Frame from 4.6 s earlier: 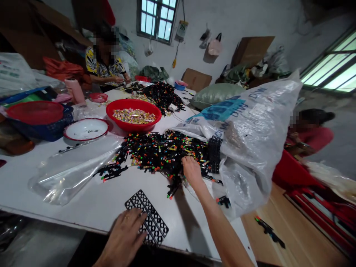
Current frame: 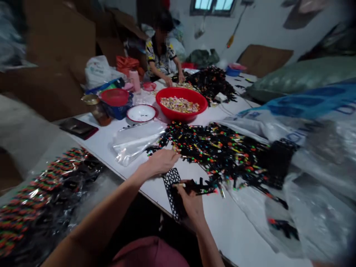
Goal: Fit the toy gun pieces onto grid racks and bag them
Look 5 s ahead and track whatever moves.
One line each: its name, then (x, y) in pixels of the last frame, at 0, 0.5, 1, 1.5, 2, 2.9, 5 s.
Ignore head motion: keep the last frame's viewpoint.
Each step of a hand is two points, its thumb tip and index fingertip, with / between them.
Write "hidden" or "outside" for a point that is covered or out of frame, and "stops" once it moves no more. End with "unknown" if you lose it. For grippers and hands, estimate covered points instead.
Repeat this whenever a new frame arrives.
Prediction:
black grid rack: (175, 193) (175, 193) (175, 193) (175, 193) (175, 193) (172, 179) (164, 179)
black toy gun: (197, 187) (165, 175) hidden hidden hidden (160, 163) (161, 168)
black toy gun: hidden hidden (214, 182) (180, 181) (166, 177) stops
black toy gun: hidden hidden hidden hidden hidden (180, 186) (167, 179)
left hand: (179, 156)/(176, 164) (177, 153)/(175, 161) (180, 154)/(176, 157) (177, 155)/(174, 161) (177, 153)/(174, 157) (163, 190)/(165, 180) (160, 191)/(160, 179)
right hand: (178, 185)/(177, 185) (167, 182)/(166, 179) (222, 175)/(217, 172) (170, 185)/(169, 186) (197, 183)/(198, 177) (170, 188)/(169, 185) unknown

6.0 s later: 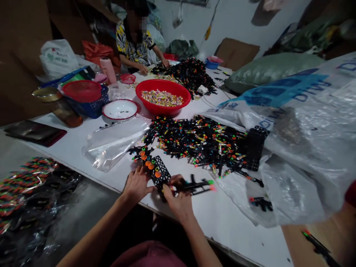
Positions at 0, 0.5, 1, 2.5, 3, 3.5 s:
black grid rack: (161, 175) (164, 174) (153, 189) (158, 170) (156, 178) (153, 187)
black toy gun: (172, 183) (167, 185) (136, 192) (147, 172) hidden hidden
left hand: (154, 187)/(151, 174) (152, 184)/(152, 177) (139, 192)/(136, 188) (145, 176)/(147, 172) unknown

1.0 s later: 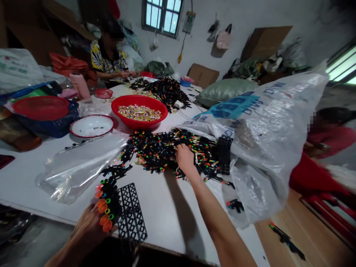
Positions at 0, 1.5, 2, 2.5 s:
black grid rack: (131, 213) (136, 190) (134, 199) (131, 210)
black toy gun: (110, 221) (124, 194) hidden hidden
left hand: (114, 221)/(111, 216) (121, 199)/(124, 194) unknown
right hand: (178, 155)/(176, 153) (130, 207)/(132, 202) (160, 168)/(156, 169) (167, 191)/(162, 185)

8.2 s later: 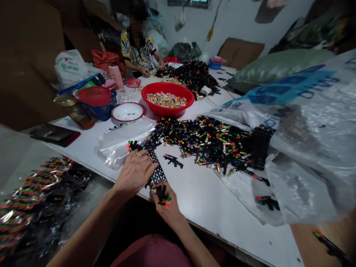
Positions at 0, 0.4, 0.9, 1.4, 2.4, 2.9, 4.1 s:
black grid rack: (156, 172) (157, 172) (158, 171) (167, 178) stops
black toy gun: (162, 195) (162, 184) (153, 183) (163, 196) stops
black toy gun: (174, 161) (174, 161) (174, 161) (186, 170) (209, 180) stops
left hand: (157, 164)/(156, 166) (154, 164)/(157, 166) (158, 164)/(160, 166) (152, 136)/(148, 139) (159, 146)/(157, 146) (162, 141)/(159, 140) (156, 144)/(156, 146)
right hand: (157, 193)/(155, 190) (155, 190)/(153, 188) (157, 191)/(155, 190) (186, 172)/(181, 168) (177, 169)/(175, 165) (158, 160)/(158, 162) (200, 147)/(197, 147)

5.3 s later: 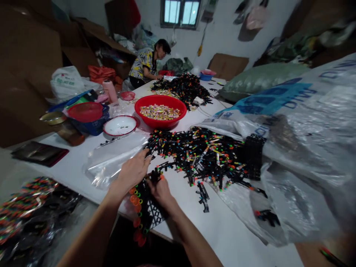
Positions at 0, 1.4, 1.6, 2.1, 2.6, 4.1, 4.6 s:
left hand: (149, 157)/(148, 151) (150, 158)/(149, 160) (153, 161)/(152, 157) (155, 164)/(153, 163) (155, 162)/(151, 166) unknown
right hand: (149, 180)/(149, 177) (152, 187)/(150, 183) (150, 188)/(149, 183) (207, 152)/(203, 152) (152, 187)/(154, 185) unknown

